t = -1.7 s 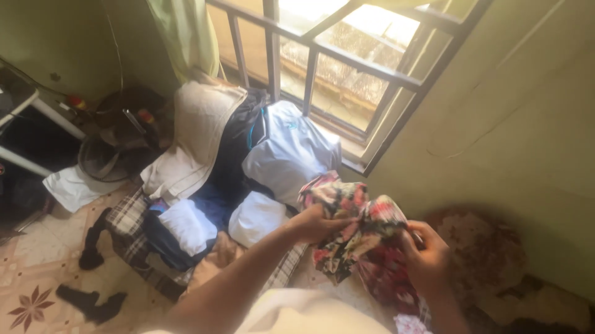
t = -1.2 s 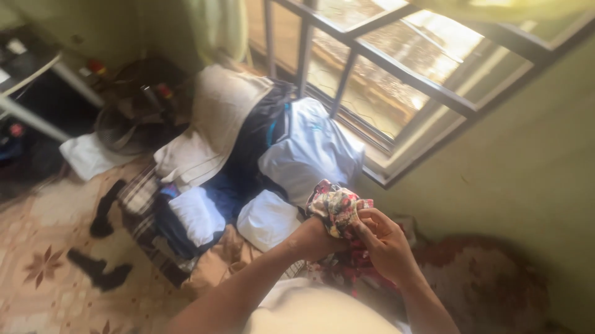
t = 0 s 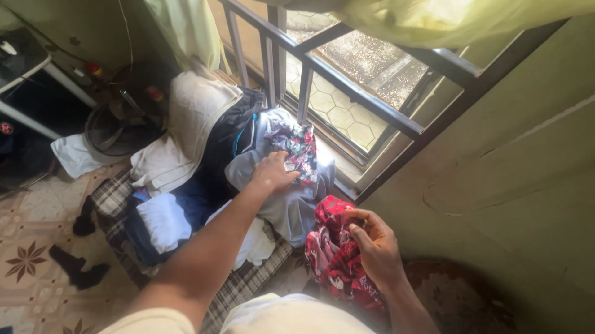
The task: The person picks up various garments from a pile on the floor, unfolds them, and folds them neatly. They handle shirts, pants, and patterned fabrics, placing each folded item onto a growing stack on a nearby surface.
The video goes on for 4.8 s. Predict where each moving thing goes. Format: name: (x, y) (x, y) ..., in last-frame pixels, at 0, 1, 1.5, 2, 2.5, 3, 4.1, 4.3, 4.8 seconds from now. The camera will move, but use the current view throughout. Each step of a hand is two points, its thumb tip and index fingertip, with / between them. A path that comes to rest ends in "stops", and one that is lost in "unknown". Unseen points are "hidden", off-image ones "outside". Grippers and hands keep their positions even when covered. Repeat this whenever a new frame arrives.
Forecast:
black floral shorts: (296, 151) (297, 168) stops
red checkered shorts: (339, 252) (266, 304) outside outside outside outside (223, 278) (221, 269) (213, 260)
left hand: (298, 174)/(284, 154) (237, 264)/(234, 253) (202, 298)/(191, 273) (230, 316)/(231, 293) (251, 330)/(252, 326) (198, 294)/(209, 289) (153, 245)/(165, 233) (147, 246)/(152, 232) (135, 268)/(143, 238)
right hand: (351, 226)/(345, 214) (286, 308)/(287, 267) (341, 324)/(357, 311) outside/(379, 332) outside/(350, 316) (329, 329)/(325, 305) (286, 277)/(282, 254) (276, 268)/(285, 239) (308, 245)/(303, 240)

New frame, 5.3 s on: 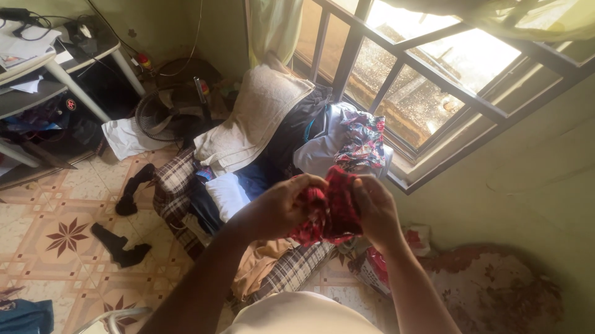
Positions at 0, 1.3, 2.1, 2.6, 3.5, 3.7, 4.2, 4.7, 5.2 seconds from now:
black floral shorts: (362, 141) (362, 141) (362, 141) (362, 141) (362, 141) (362, 141) (362, 141) (375, 133) (361, 139)
red checkered shorts: (330, 210) (336, 259) (337, 190) (347, 153) (309, 214) stops
left hand: (316, 210)/(327, 187) (323, 239)/(334, 227) (320, 188)/(319, 185) (269, 178)/(278, 179) (297, 184)/(302, 186) (337, 179)/(341, 177) (361, 160)/(360, 160) (372, 147)/(357, 143) (348, 133)/(352, 131)
right hand: (361, 182)/(350, 181) (341, 180)/(338, 172) (364, 201)/(338, 193) (357, 160)/(356, 148) (344, 194)/(336, 197) (357, 179)/(349, 181) (387, 149)/(382, 153) (373, 143)/(368, 143) (374, 153)/(363, 159)

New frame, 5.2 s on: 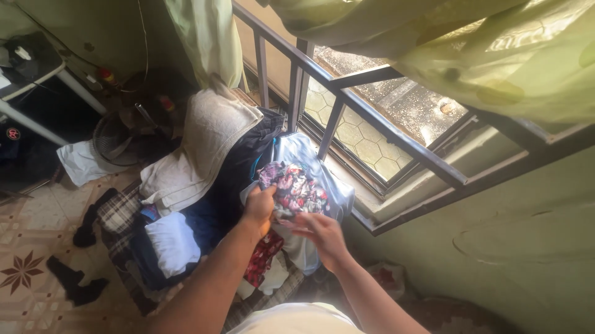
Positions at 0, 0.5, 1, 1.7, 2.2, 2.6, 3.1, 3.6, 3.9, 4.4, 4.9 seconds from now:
black floral shorts: (296, 190) (224, 260) outside outside outside outside outside (146, 318) (169, 292) (199, 288) (174, 307)
left hand: (278, 185)/(284, 182) (203, 220)/(220, 218) (151, 276)/(123, 241) (28, 253)/(49, 230) (77, 286)/(96, 257) (138, 316)/(154, 293) (114, 300)/(125, 289) (150, 237)/(151, 228) (162, 233)/(180, 217) (188, 310)/(197, 258) outside/(199, 310)
right hand: (304, 216)/(294, 219) (295, 223)/(260, 226) (198, 275)/(212, 219) (203, 285)/(224, 275) (184, 265)/(200, 257) (147, 280)/(151, 266) (199, 272)/(198, 250) (218, 281)/(204, 261) (207, 296)/(220, 285) (240, 269)/(237, 277) (198, 302)/(206, 274)

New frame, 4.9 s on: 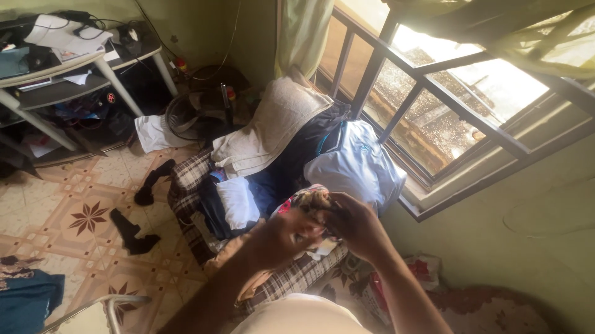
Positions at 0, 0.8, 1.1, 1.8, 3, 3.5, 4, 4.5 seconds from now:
black floral shorts: (311, 212) (319, 238) (317, 223) (320, 180) (317, 167) (302, 211) stops
left hand: (318, 244)/(316, 226) (303, 242)/(312, 218) (305, 214)/(308, 203) (303, 199)/(311, 203) (298, 163)/(283, 148) (277, 220)/(259, 210) (299, 226)/(294, 210) (345, 273)/(346, 253)
right hand: (323, 214)/(325, 196) (336, 176)/(331, 175) (348, 190)/(318, 188) (332, 188)/(343, 179) (342, 165)/(348, 158) (329, 215)/(345, 209) (331, 233)/(346, 219) (395, 301)/(413, 289)

